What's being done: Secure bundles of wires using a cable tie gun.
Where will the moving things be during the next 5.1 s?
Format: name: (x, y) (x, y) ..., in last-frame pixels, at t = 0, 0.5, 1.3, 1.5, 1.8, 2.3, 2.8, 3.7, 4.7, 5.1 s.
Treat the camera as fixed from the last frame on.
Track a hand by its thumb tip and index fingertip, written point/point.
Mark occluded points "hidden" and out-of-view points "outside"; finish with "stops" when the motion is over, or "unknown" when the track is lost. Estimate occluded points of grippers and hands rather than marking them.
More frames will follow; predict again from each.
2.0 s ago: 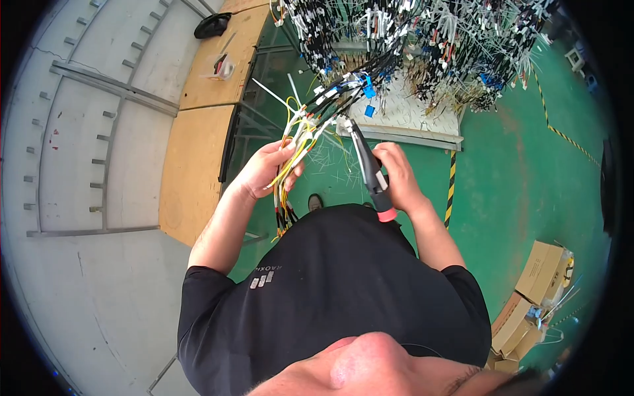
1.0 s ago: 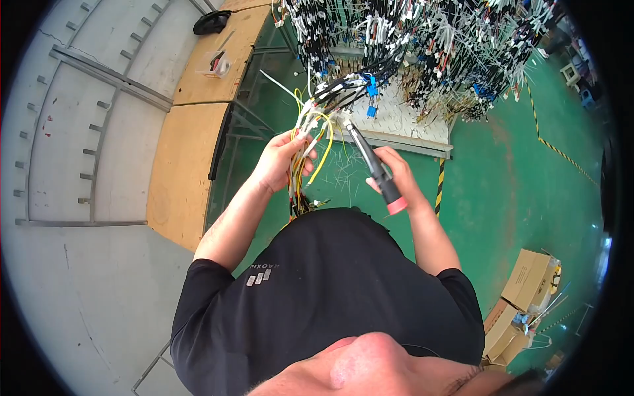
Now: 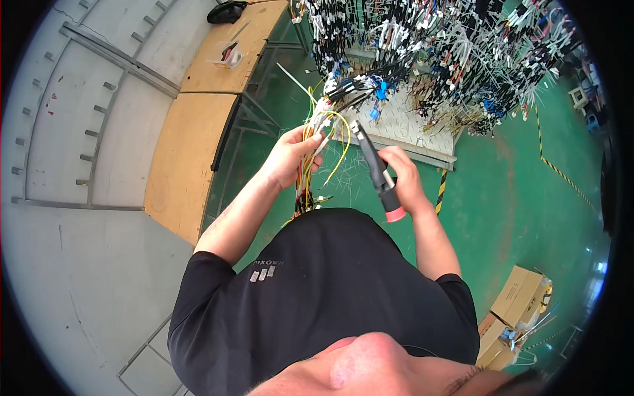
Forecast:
black cable tie gun with red end cap: (378, 173) (376, 160) (378, 163) (377, 163) (376, 161) (385, 149) (419, 134) (378, 180) (360, 181) (364, 180)
bundle of wire harnesses with blue connectors: (319, 119) (318, 127) (316, 138) (314, 139) (311, 137) (320, 139) (315, 138) (320, 142) (308, 120) (306, 115)
left hand: (319, 136)/(323, 136) (312, 144)/(316, 150) (298, 146)/(301, 166) (300, 146)/(300, 168) (301, 146)/(302, 168) (320, 156)/(322, 165) (315, 154)/(316, 163) (320, 160)/(319, 171) (324, 156)/(316, 141) (321, 139)/(317, 132)
right hand: (376, 177)/(378, 157) (365, 177)/(362, 154) (369, 182)/(358, 161) (368, 181)/(355, 160) (368, 184)/(350, 160) (383, 166)/(363, 158) (419, 160)/(390, 136) (371, 195)/(361, 174) (371, 170)/(366, 156) (367, 173)/(365, 156)

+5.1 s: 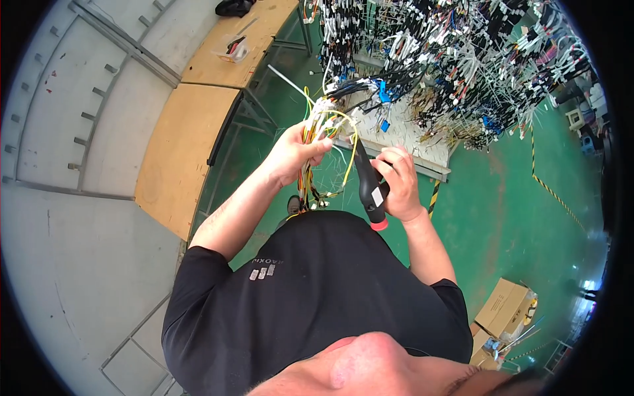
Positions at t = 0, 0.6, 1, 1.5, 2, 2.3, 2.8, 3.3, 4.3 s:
black cable tie gun with red end cap: (369, 186) (359, 162) (353, 148) (357, 149) (358, 149) (369, 160) (367, 167) (356, 183) (371, 190)
bundle of wire harnesses with blue connectors: (319, 117) (301, 106) (302, 96) (302, 100) (303, 102) (309, 115) (311, 122) (314, 128) (355, 121)
left hand: (331, 143)/(328, 135) (286, 109)/(287, 129) (285, 103)/(286, 119) (285, 105)/(285, 124) (287, 107)/(287, 127) (287, 115)/(291, 148) (297, 130)/(302, 143) (300, 138)/(310, 145) (366, 157)/(360, 136)
right hand: (373, 179)/(373, 163) (348, 176)/(344, 154) (335, 165)/(326, 138) (337, 166)/(326, 137) (338, 168)/(326, 140) (349, 174)/(336, 146) (351, 179)/(341, 158) (348, 189)/(350, 166) (384, 181)/(384, 168)

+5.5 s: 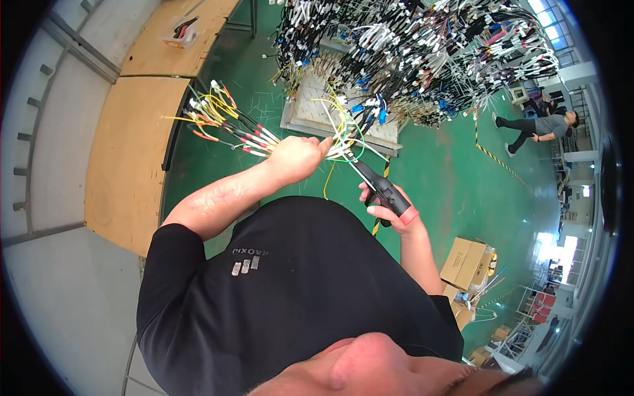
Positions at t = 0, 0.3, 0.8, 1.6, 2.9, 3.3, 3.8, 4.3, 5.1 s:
black cable tie gun with red end cap: (384, 191) (377, 192) (376, 194) (378, 196) (378, 178) (397, 179) (400, 181) (398, 177) (398, 186)
bundle of wire harnesses with blue connectors: (337, 146) (333, 144) (335, 146) (337, 136) (340, 164) (351, 165) (356, 165) (355, 163) (340, 144)
left hand: (310, 157)/(329, 136) (308, 155)/(326, 134) (311, 156)/(329, 136) (314, 151)/(328, 133) (340, 170)/(342, 176) (347, 170)/(347, 169) (348, 172)/(345, 165) (340, 184)/(343, 183) (319, 169)/(321, 163)
right hand: (369, 211)/(363, 186) (365, 213)/(359, 189) (362, 211)/(358, 190) (362, 209)/(362, 188) (374, 184)/(367, 168) (387, 196)/(379, 176) (389, 196)/(383, 176) (385, 194)/(380, 175) (392, 204)/(382, 185)

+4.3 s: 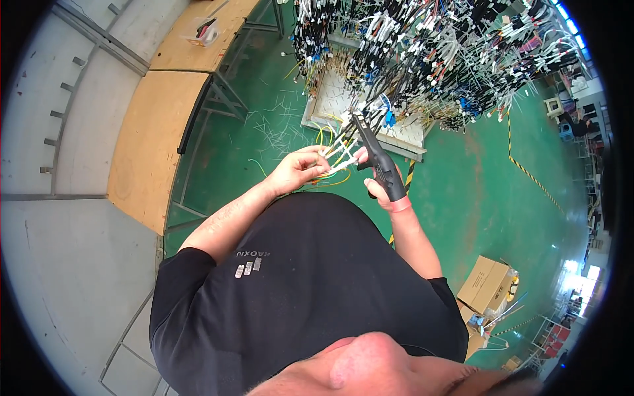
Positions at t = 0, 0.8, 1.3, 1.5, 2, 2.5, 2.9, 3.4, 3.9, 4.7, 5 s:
black cable tie gun with red end cap: (382, 165) (384, 176) (365, 165) (358, 173) (400, 158) (403, 142) (431, 111) (395, 179) (392, 200) (391, 193) (378, 178)
bundle of wire harnesses with blue connectors: (337, 148) (319, 127) (317, 129) (316, 129) (316, 125) (311, 119) (309, 114) (324, 144) (339, 156) (350, 154) (352, 158)
left hand: (323, 171)/(327, 170) (297, 151)/(298, 145) (294, 152)/(296, 147) (294, 150)/(296, 146) (293, 143)/(293, 139) (286, 123)/(293, 116) (282, 127)/(284, 121) (296, 164)/(311, 152) (310, 171)/(331, 178) (338, 169)/(336, 160) (342, 177)/(340, 168)
right hand: (367, 183)/(362, 161) (375, 196)/(366, 174) (361, 185)/(351, 165) (364, 177)/(353, 159) (391, 186)/(376, 161) (398, 151)/(382, 118) (418, 141)/(404, 100) (378, 200)/(375, 175) (371, 217)/(372, 193) (367, 204)/(376, 184) (361, 190)/(362, 168)

